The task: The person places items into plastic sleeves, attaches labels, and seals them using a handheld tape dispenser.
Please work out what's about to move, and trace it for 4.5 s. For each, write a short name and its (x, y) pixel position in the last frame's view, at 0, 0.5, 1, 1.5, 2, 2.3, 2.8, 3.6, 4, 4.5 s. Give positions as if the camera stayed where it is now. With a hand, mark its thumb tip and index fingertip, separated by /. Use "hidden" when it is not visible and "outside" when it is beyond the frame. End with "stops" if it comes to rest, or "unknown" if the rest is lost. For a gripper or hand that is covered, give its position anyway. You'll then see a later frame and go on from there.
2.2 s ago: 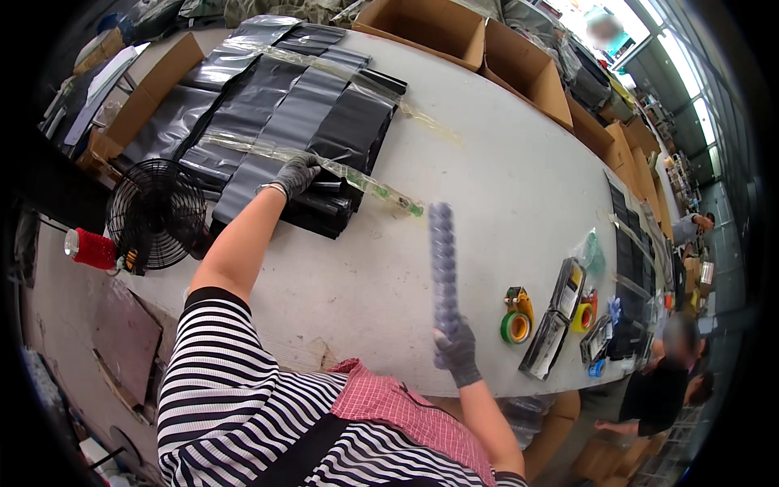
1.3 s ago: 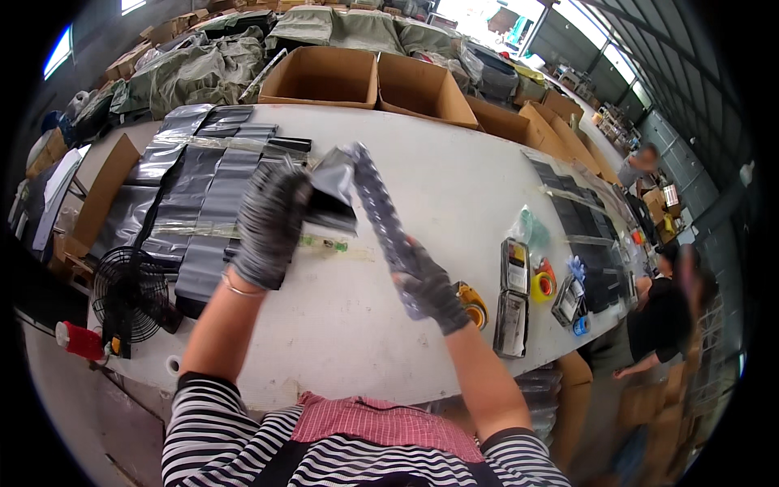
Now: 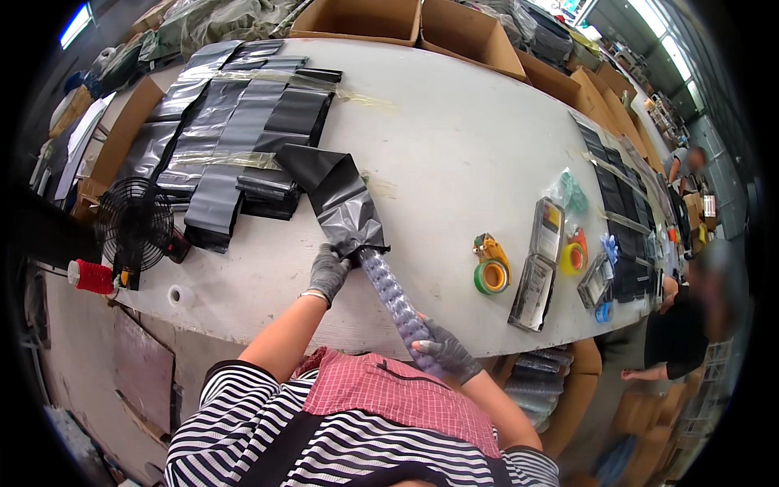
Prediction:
rolled gray mat in clear wrap: (397, 304) (367, 288) hidden hidden hidden hidden hidden hidden hidden hidden
black plastic mailer sleeve: (338, 195) (348, 187) (411, 229) (414, 231) (404, 232) (406, 232) (409, 234) (424, 233) stops
small white paper slip: hidden hidden hidden hidden hidden hidden (535, 245) (398, 324) hidden hidden
left hand: (351, 260)/(341, 249) (348, 257)/(348, 249) (387, 304)/(389, 297) (387, 295)/(380, 285) (383, 297)/(377, 290) (383, 298)/(378, 291) (383, 299)/(379, 293) (392, 309)/(391, 304) (386, 305)/(384, 294) (394, 300)/(393, 303)
right hand: (417, 344)/(412, 318) (381, 247)/(385, 243) (411, 311)/(412, 306) (503, 287)/(500, 285) (534, 249)/(536, 247) (537, 247)/(540, 249) (537, 246)/(540, 247) (410, 318)/(408, 319) (410, 308)/(408, 303) (431, 316)/(434, 315)

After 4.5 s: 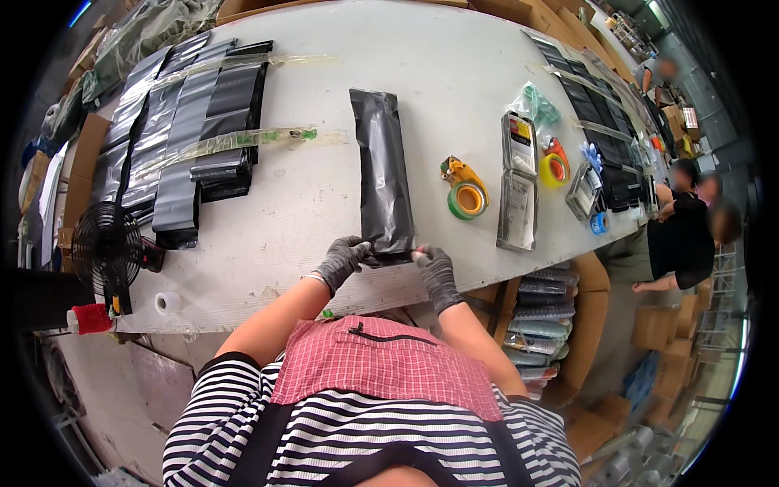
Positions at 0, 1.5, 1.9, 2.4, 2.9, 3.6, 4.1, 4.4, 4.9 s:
white shipping label: (519, 212) (519, 212) (519, 212) (519, 212) (511, 206) (452, 216) (424, 215) (437, 240) (436, 261)
left hand: (370, 246)/(371, 250) (368, 252)/(387, 246) (362, 256)/(362, 255) (372, 244)/(368, 221) (398, 245)/(395, 235) (442, 232)/(443, 230) (418, 224)/(421, 222) (405, 227)/(400, 200) (418, 244)/(419, 249)
right hand: (413, 255)/(417, 254) (426, 261)/(418, 248) (411, 251)/(411, 254) (436, 236)/(440, 237) (501, 217)/(507, 214) (472, 246)/(472, 238) (464, 260)/(457, 260) (460, 258)/(454, 259) (452, 271)/(454, 269)

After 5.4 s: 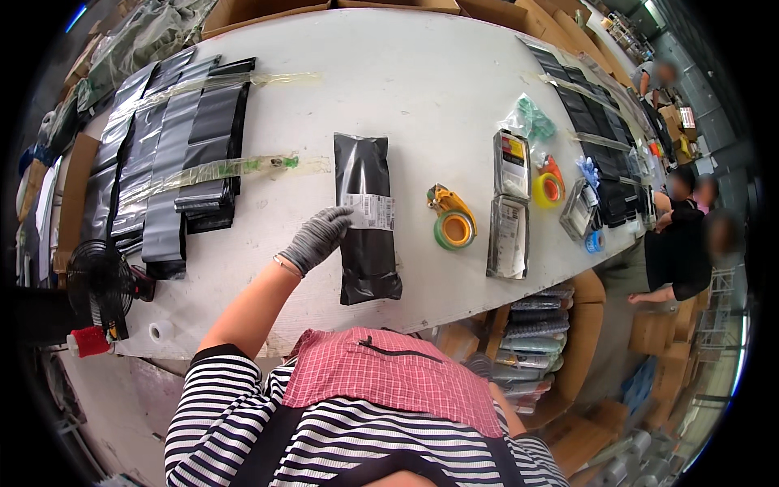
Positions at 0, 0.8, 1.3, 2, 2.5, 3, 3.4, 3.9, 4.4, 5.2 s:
black plastic mailer sleeve: (366, 219) (355, 224) (334, 233) (340, 232) (329, 225) (326, 216) (324, 209) (311, 205) (406, 195) hidden
white shipping label: (368, 212) (353, 221) (334, 233) (339, 228) (327, 218) (320, 212) (315, 208) (309, 203) (402, 204) hidden
orange dispenser with green tape: (452, 219) (450, 221) (425, 285) (392, 319) (358, 305) (385, 307) (339, 283) (405, 258) (417, 243) (417, 243)
left hand: (342, 233)/(351, 222) (363, 256)/(373, 233) (381, 265)/(390, 282) (302, 285)/(300, 287) (315, 296)/(303, 261) (308, 293)/(300, 270) (299, 271)/(305, 262) (285, 259)/(275, 248) (387, 293)/(389, 273) (431, 298)/(436, 288)
right hand: (459, 362)/(468, 363) (460, 225)/(473, 204) (432, 285)/(440, 254) (400, 335)/(406, 300) (370, 322)/(374, 289) (400, 323)/(396, 285) (354, 293)/(348, 260) (409, 251)/(411, 246) (385, 287)/(393, 252) (588, 428)/(587, 422)

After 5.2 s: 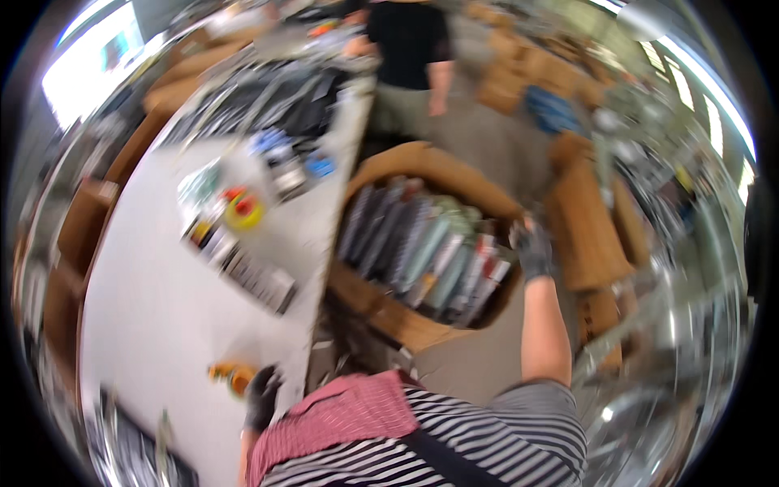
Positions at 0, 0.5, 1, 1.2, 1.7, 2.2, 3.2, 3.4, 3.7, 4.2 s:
rolled gray mat in clear wrap: hidden (396, 243) (396, 243) (396, 243) (401, 238) (396, 221) (179, 314) (179, 313) (184, 303) (179, 309)
rolled gray mat in clear wrap: hidden hidden hidden hidden hidden hidden (386, 236) (382, 237) (393, 236) (395, 215)
left hand: (274, 382)/(272, 371) (288, 373)/(289, 364) (267, 338)/(254, 320) (270, 339)/(257, 320) (265, 343)/(251, 328) (262, 344)/(249, 329) (189, 328)/(162, 329) (189, 327)/(162, 329) (195, 320)/(166, 321) (198, 318)/(173, 316)
right hand: (527, 224)/(520, 222) (380, 338)/(381, 338) (381, 342)/(385, 345) (385, 346)/(386, 347) (391, 273)/(398, 273) (402, 240)/(399, 241) (361, 266)/(384, 262) (359, 264)/(383, 261) (378, 258)/(386, 260) (409, 243)/(408, 235)

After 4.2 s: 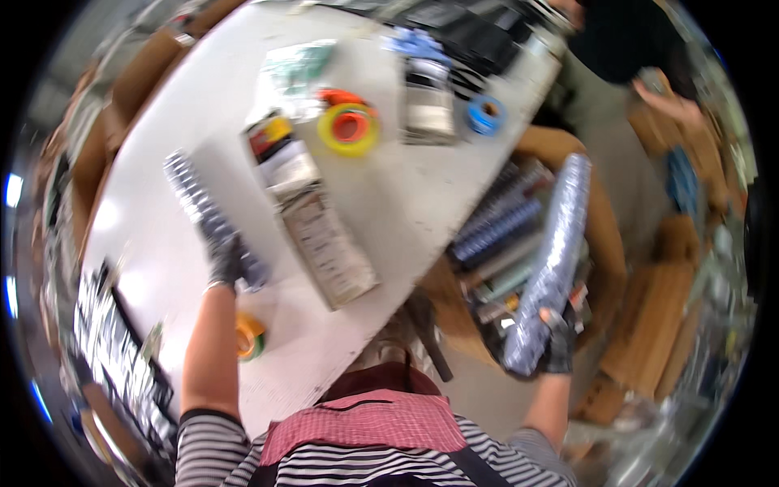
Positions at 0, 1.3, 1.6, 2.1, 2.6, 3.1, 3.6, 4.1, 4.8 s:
rolled gray mat in clear wrap: (213, 223) (191, 209) (189, 202) (191, 210) (195, 227) (174, 220) (182, 196) (192, 219) (192, 232)
rolled gray mat in clear wrap: (554, 262) (221, 208) (221, 208) (221, 208) (221, 208) (221, 208) (221, 208) (214, 209) (204, 211)
rolled gray mat in clear wrap: hidden (504, 205) (506, 199) (501, 216) (489, 174) (196, 193) (219, 175) stops
rolled gray mat in clear wrap: hidden hidden hidden hidden hidden hidden (485, 204) (508, 201) (555, 197)
left hand: (237, 234)/(207, 216) (222, 223)/(199, 209) (209, 221)/(192, 212) (219, 225)/(198, 216) (225, 220)/(213, 209) (231, 200)/(216, 185) (199, 225)/(183, 205) (197, 236)/(191, 221) (227, 227)/(203, 204)
right hand: (549, 312)/(548, 287) (483, 235)/(496, 232) (453, 207)/(470, 221) (496, 236)/(493, 236) (492, 314)/(496, 261) (228, 245)/(233, 219) (473, 235)/(480, 235) (444, 225)/(460, 224) (541, 256)/(546, 238)

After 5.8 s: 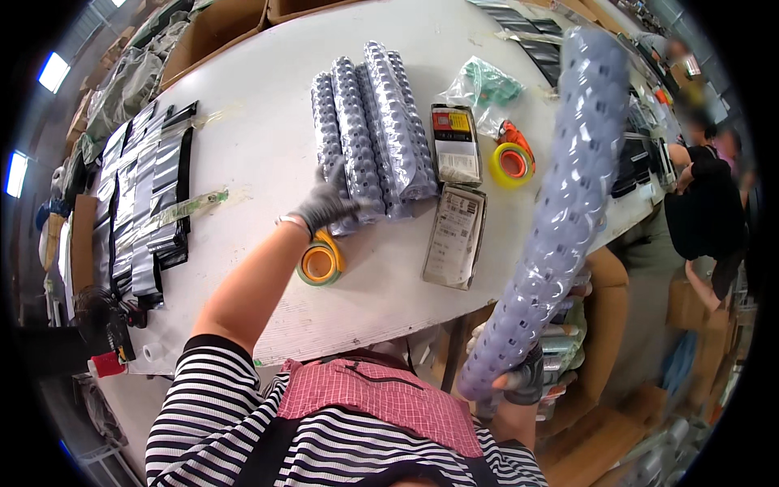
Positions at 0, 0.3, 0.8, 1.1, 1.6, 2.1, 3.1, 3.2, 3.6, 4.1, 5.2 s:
orange dispenser with green tape: (320, 259) (320, 259) (320, 259) (320, 259) (318, 252) (346, 268) (346, 268) (346, 268) (346, 268) (346, 268) hidden
rolled gray mat in clear wrap: (329, 149) (323, 146) (322, 135) (326, 127) (321, 140) stops
rolled gray mat in clear wrap: (357, 140) (350, 139) (350, 128) (354, 122) (345, 124) stops
rolled gray mat in clear wrap: (562, 219) (502, 248) (445, 246) (463, 248) (416, 272) (273, 254) (294, 242) (295, 242) (299, 240) (294, 242) (165, 249)
gray plastic mailer sleeve: (142, 207) (142, 207) (142, 207) (142, 207) (142, 207) (142, 207) (151, 225) (151, 225) (150, 223) (141, 230) (80, 193)
left hand: (367, 206)/(344, 158) (382, 233)/(358, 176) (379, 207)/(364, 157) (365, 194)/(352, 154) (329, 270)/(320, 261) (272, 261)/(269, 247) (162, 295)/(160, 289) (162, 295)/(160, 289) (160, 292)/(160, 291) (146, 289)/(144, 282) unknown
right hand: (497, 387)/(493, 322) (484, 369)/(495, 308) (474, 296)/(458, 284) (474, 330)/(474, 291) (442, 354)/(441, 314) (300, 309)/(309, 268) (308, 276)/(321, 241) (309, 275)/(321, 241) (311, 275)/(324, 240) (311, 275)/(321, 241) (170, 256)/(167, 221)

